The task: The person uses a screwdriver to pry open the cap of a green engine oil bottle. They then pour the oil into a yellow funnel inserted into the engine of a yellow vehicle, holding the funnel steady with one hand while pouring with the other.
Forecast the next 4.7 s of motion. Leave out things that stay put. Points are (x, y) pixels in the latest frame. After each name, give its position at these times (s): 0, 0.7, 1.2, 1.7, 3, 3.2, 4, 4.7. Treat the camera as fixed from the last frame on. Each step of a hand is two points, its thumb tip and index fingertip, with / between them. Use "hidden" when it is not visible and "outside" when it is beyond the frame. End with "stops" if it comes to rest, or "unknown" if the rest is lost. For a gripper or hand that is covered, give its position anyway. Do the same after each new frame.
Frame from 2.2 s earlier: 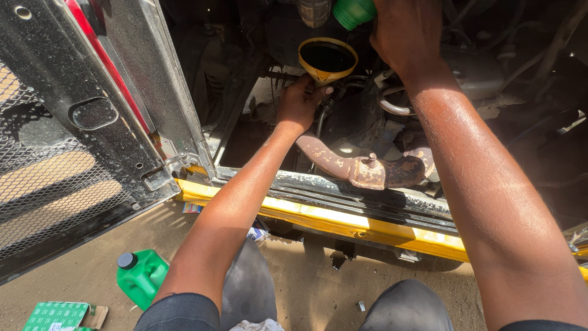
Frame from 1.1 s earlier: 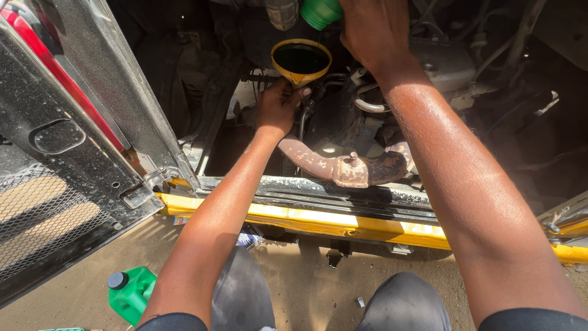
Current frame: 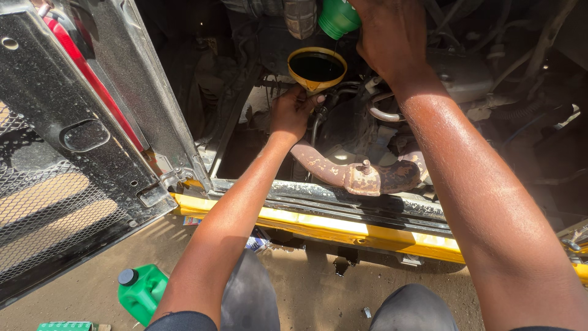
right hand: (370, 24)/outside (379, 20)/outside (374, 22)/outside (372, 23)/outside (382, 27)/outside (382, 29)/outside (378, 24)/outside (375, 23)/outside

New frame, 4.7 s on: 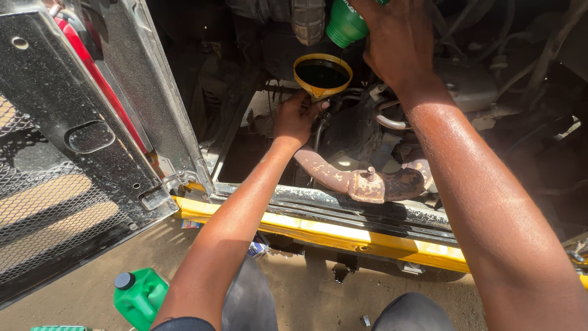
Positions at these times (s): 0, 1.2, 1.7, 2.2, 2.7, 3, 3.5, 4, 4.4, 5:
right hand: (382, 31)/outside (383, 28)/outside (383, 27)/outside (382, 29)/(353, 0) (385, 38)/(348, 1) (381, 36)/(346, 1) (386, 32)/outside (384, 33)/outside (383, 28)/outside (381, 39)/(345, 4)

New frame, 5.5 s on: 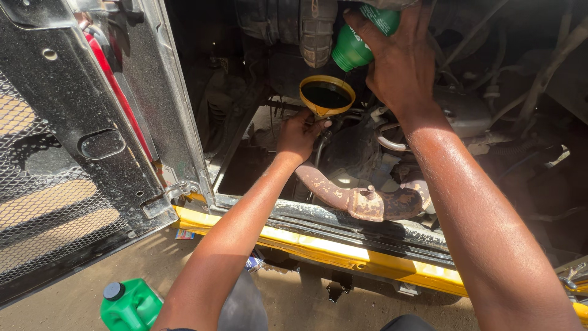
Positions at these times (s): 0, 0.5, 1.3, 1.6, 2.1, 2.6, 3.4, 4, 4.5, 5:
right hand: (385, 60)/(358, 28) (382, 59)/(358, 28) (385, 48)/(350, 20) (387, 50)/(355, 23) (385, 51)/(353, 22) (384, 52)/(359, 13) (385, 51)/(372, 6) (384, 48)/(367, 3) (375, 55)/(372, 4) (364, 57)/(365, 11)

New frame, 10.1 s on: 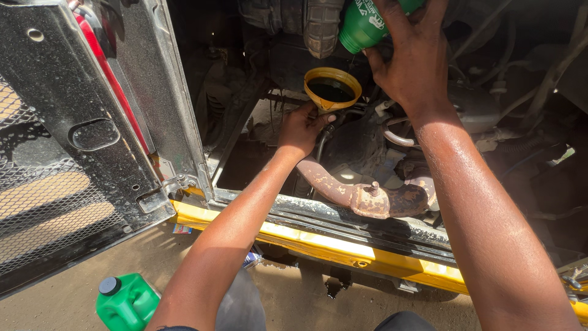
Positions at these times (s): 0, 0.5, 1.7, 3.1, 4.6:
right hand: (373, 54)/(378, 5) (372, 54)/(378, 2) (366, 53)/outside (375, 44)/outside (366, 44)/outside

